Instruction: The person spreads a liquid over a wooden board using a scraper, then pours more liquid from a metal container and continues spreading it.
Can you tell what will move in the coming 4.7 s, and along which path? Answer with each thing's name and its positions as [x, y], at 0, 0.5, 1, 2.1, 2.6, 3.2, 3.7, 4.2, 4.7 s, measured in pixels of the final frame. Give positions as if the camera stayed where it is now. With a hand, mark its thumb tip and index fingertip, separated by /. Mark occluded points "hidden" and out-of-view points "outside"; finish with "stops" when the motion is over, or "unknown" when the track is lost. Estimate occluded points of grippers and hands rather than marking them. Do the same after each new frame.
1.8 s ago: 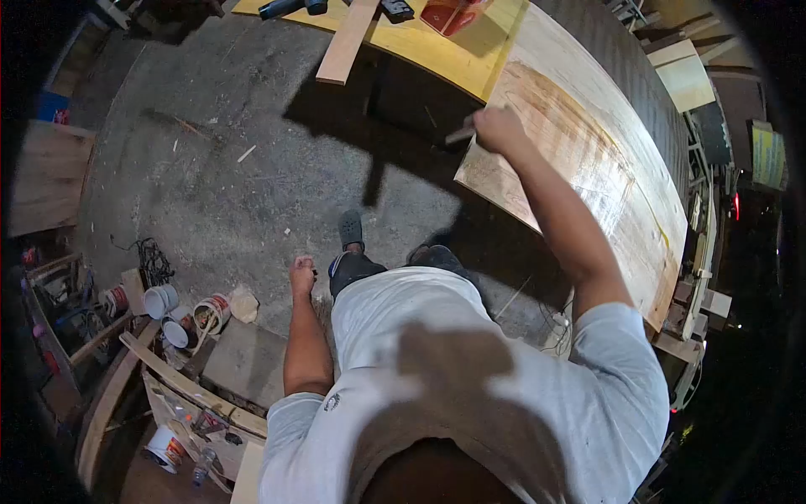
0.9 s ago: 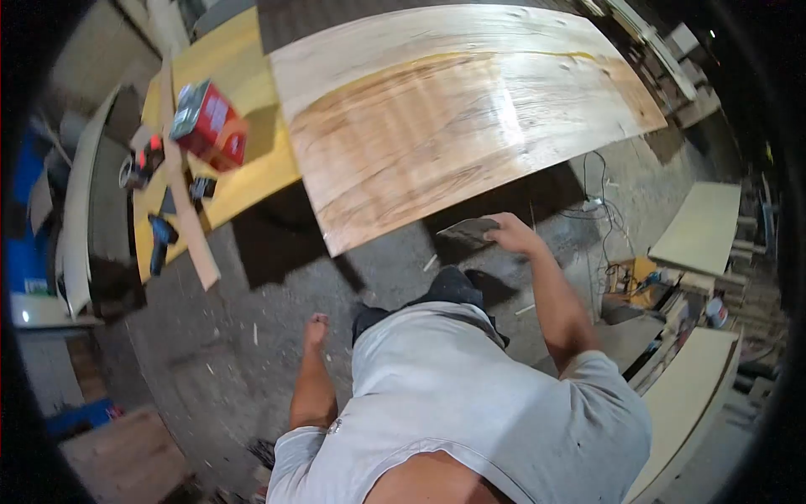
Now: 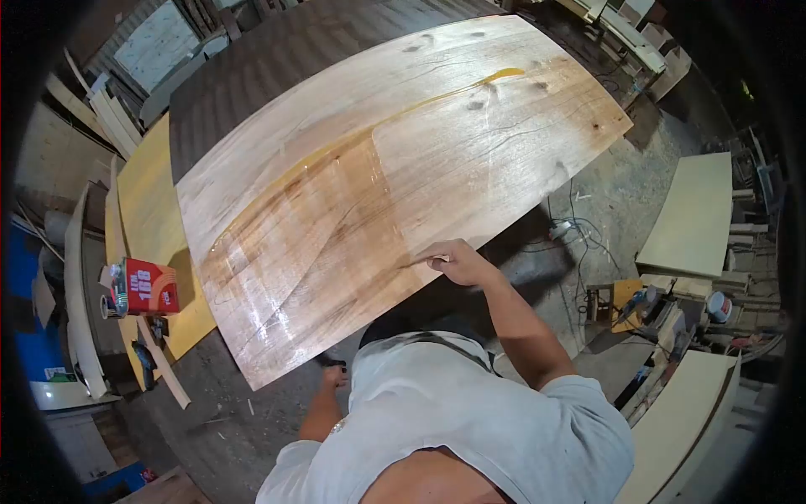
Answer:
flat scraper: [421, 261] [462, 131] [418, 90] [410, 227] [448, 286] [397, 126] [441, 243] [436, 236] [378, 197]
left hand: [342, 363]/[344, 369] [365, 348]/[367, 348] [410, 338]/[412, 341] [397, 380]/[401, 379] [395, 363]/[399, 361] [407, 348]/[411, 347] [413, 369]/[415, 366] [424, 387]/[426, 385] [410, 352]/[414, 353]
right hand: [433, 265]/[420, 256] [469, 133]/[454, 130] [430, 92]/[424, 91] [426, 218]/[411, 224] [468, 274]/[450, 278] [407, 116]/[392, 119] [461, 237]/[444, 240] [451, 235]/[434, 228] [392, 189]/[379, 191]

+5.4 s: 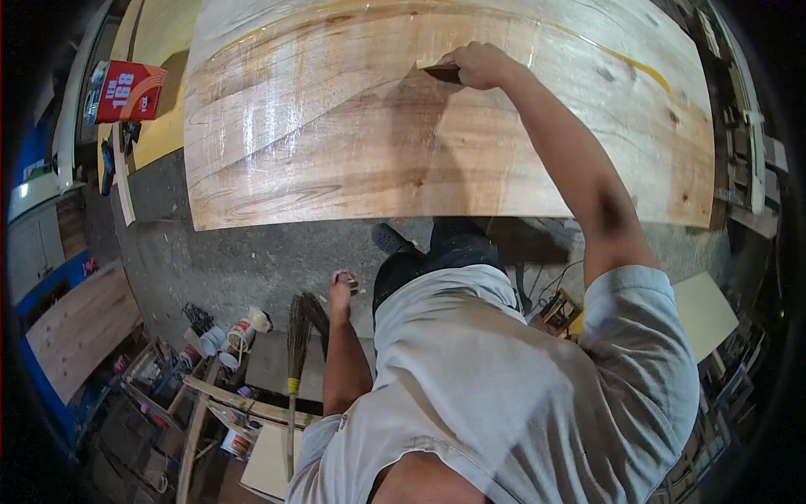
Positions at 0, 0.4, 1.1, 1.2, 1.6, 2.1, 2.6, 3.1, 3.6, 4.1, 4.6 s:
flat scraper: [442, 72] [426, 172] [448, 99] [441, 38] [412, 6] [393, 185] [369, 110] [376, 5] [359, 160] [417, 223] [557, 19]
left hand: [345, 270]/[349, 270] [321, 279]/[325, 278] [337, 259]/[341, 259] [339, 260]/[343, 258] [365, 287]/[370, 287] [333, 292]/[337, 290] [311, 290]/[316, 288] [289, 274]/[295, 273] [272, 274]/[276, 272] [295, 270]/[300, 271] [360, 267]/[363, 266]
right hand: [463, 77]/[445, 69] [451, 181]/[430, 169] [471, 108]/[455, 86] [467, 44]/[450, 32] [426, 8]/[419, 7] [419, 196]/[408, 188] [393, 120]/[381, 103] outside [382, 169]/[368, 160] [431, 241]/[429, 223] [573, 25]/[558, 13]

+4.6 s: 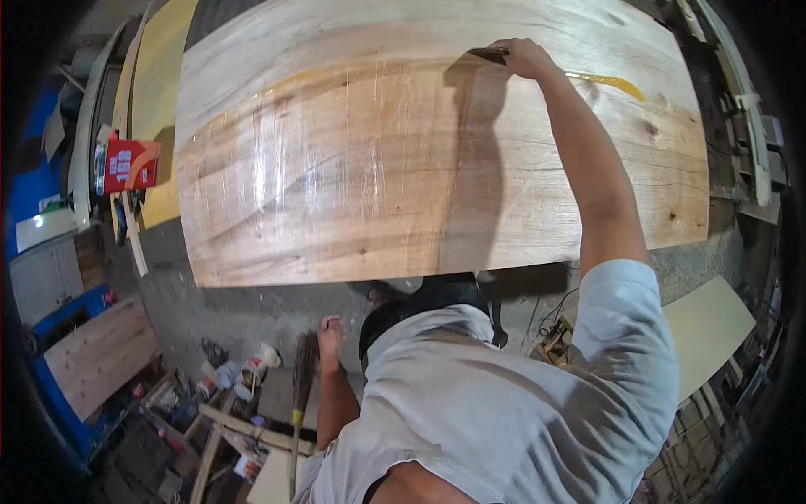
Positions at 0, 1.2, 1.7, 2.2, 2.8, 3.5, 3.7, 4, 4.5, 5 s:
flat scraper: [489, 54] [489, 255] [509, 68] [424, 255] [537, 143] [488, 198] [478, 259] [498, 310] [563, 72] [522, 226]
left hand: [332, 319]/[336, 317] [361, 345]/[364, 342] [375, 315]/[378, 312] [360, 333]/[363, 330] [371, 327]/[375, 324] [401, 327]/[404, 325] [395, 341]/[398, 338] [405, 333]/[409, 330] [410, 316]/[413, 315] [411, 310]/[414, 309]
right hand: [507, 56]/[489, 47] [505, 264]/[498, 248] [513, 79]/[514, 71] [450, 270]/[431, 255] [555, 151]/[539, 136] [512, 208]/[491, 196] [504, 269]/[485, 259] [521, 312]/[506, 301] [568, 82]/[566, 70] [545, 236]/[528, 226]

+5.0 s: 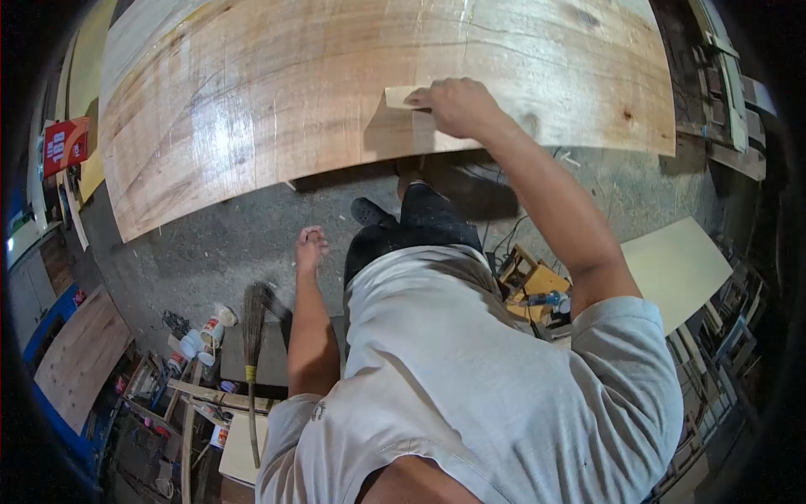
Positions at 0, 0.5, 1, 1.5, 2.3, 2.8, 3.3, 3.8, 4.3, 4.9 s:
flat scraper: [404, 98] [399, 131] outside [345, 188] outside [419, 177] outside [464, 28] [489, 181] outside
left hand: [315, 228]/[320, 228] [310, 249]/[314, 247] [314, 270]/[319, 269] [316, 264]/[320, 262] [344, 232]/[348, 230] [348, 241]/[351, 240] [358, 229]/[362, 226] [384, 208]/[388, 208] [381, 226]/[384, 223] [390, 190]/[393, 188]
right hand: [437, 107]/[414, 99] [426, 142]/[407, 124] outside [377, 196]/[358, 186] outside [455, 186]/[436, 177] outside [492, 39]/[475, 32] [521, 175]/[502, 171] outside

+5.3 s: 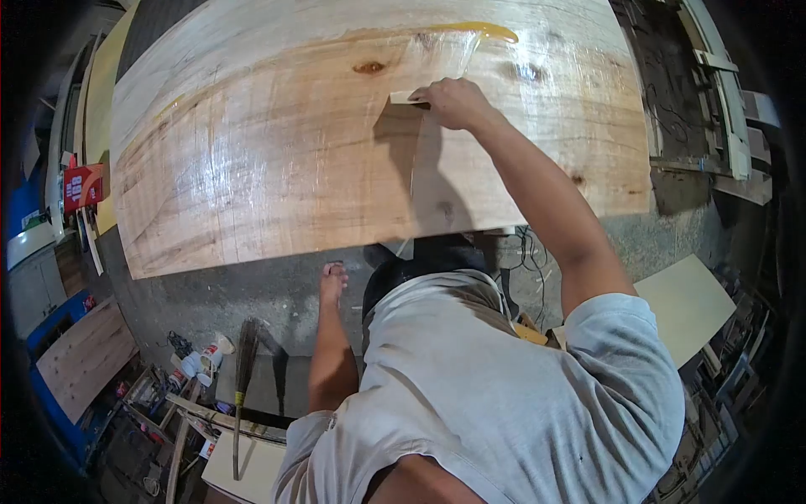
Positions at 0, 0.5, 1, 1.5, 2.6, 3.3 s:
flat scraper: [407, 100] [402, 273] [472, 54] [445, 139] [509, 65] [497, 151]
left hand: [337, 266]/[341, 263] [350, 287]/[355, 287] [348, 283]/[352, 281] [357, 277]/[361, 278] [391, 261]/[395, 261] [384, 278]/[388, 278]
right hand: [434, 106]/[418, 100] [433, 274]/[414, 265] [504, 55]/[484, 45] [473, 148]/[456, 140] [535, 72]/[514, 62] [520, 160]/[505, 148]

